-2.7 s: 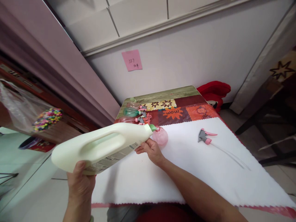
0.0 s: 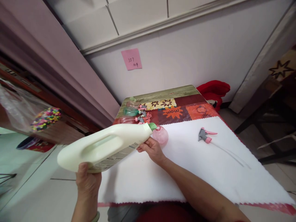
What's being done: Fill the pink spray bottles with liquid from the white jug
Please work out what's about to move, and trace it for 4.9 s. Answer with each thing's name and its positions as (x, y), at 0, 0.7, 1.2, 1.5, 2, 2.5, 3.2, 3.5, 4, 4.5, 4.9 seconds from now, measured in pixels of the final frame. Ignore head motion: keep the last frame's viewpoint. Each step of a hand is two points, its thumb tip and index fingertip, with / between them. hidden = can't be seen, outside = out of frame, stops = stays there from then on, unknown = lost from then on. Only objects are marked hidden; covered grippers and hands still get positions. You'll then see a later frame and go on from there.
white jug with green spout: (106, 148) (110, 138) (107, 141) (109, 137) stops
pink spray bottle: (160, 136) (160, 136) (160, 136) (160, 136) (161, 135) (162, 137) (160, 143) (159, 148) (157, 153) (157, 154) (154, 154)
grey and pink spray head with tube: (205, 136) (205, 136) (205, 136) (205, 136) (205, 135) (202, 113) (161, 110) (164, 118) (157, 127) (161, 125) (161, 126)
left hand: (87, 159)/(87, 148) (92, 153)/(107, 141) (101, 153)/(100, 154) (131, 162)/(131, 163) (167, 145)/(151, 131) (167, 146)/(156, 134) (165, 154)/(154, 137) (159, 161)/(155, 141) (144, 150)/(156, 147) (145, 158)/(157, 150) (136, 152)/(161, 153)
right hand: (139, 145)/(139, 142) (110, 151)/(122, 123) (106, 148)/(112, 127) (118, 153)/(126, 129) (205, 140)/(209, 139) (195, 120)/(196, 120) (146, 128)/(152, 121) (153, 130)/(155, 124) (150, 138)/(151, 133) (157, 136)/(155, 132) (156, 138)/(154, 133)

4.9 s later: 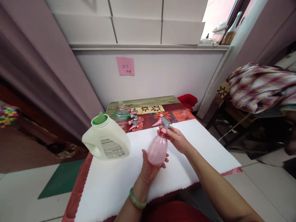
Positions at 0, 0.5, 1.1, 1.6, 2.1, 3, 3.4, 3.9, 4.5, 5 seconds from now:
grey and pink spray head with tube: (164, 122) (165, 123) (165, 124) (169, 125) (170, 125) (173, 126) (173, 127) (172, 126) (173, 134) (176, 134)
left hand: (143, 148)/(163, 147) (142, 147)/(164, 152) (141, 147)/(163, 150) (156, 152)/(155, 143) (150, 146)/(158, 141) (162, 155)/(159, 145) (156, 150)/(154, 142) (159, 152)/(163, 145) (149, 146)/(163, 143) (156, 151)/(159, 141)

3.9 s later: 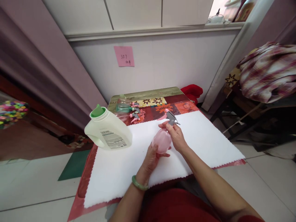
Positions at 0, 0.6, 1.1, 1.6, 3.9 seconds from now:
pink spray bottle: (162, 141) (160, 142) (158, 140) (158, 143) (186, 89)
grey and pink spray head with tube: (170, 117) (171, 126) (174, 126) (168, 126) (188, 78)
left hand: (158, 143)/(163, 137) (148, 138)/(162, 135) (155, 143)/(158, 133) (148, 137)/(161, 136) (170, 148)/(170, 148)
right hand: (166, 123)/(162, 125) (166, 129)/(162, 129) (164, 126)/(160, 128) (162, 129)/(158, 128) (194, 97)/(200, 94)

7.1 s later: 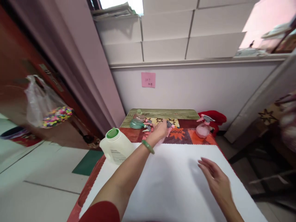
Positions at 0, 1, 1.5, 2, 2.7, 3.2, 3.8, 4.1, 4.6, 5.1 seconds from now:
pink spray bottle: hidden (168, 171) (165, 169) (157, 168) (148, 166) (163, 154) (168, 152) stops
grey and pink spray head with tube: hidden (199, 154) (199, 158) (194, 158) (214, 142) (213, 162) stops
right hand: (201, 166)/(202, 161) (187, 142)/(185, 152) (185, 143)/(184, 155) (182, 145)/(180, 156) (207, 142)/(214, 146) (216, 166)/(221, 162) (191, 172)/(192, 164) (181, 175)/(181, 168) (175, 182)/(178, 172) (107, 148)/(122, 130)

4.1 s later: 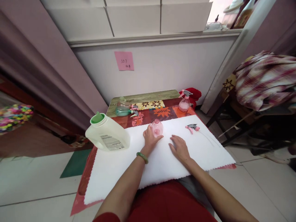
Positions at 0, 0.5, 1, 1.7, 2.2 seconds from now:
white jug with green spout: (107, 134) (107, 134) (108, 137) (125, 133) (124, 132)
left hand: (163, 136)/(152, 125) (132, 159)/(124, 153) (108, 165)/(103, 164) (103, 151)/(114, 145) (112, 147)/(114, 140)
right hand: (171, 144)/(170, 139) (166, 148)/(167, 140) (93, 135)/(106, 116) (131, 135)/(135, 123) unknown

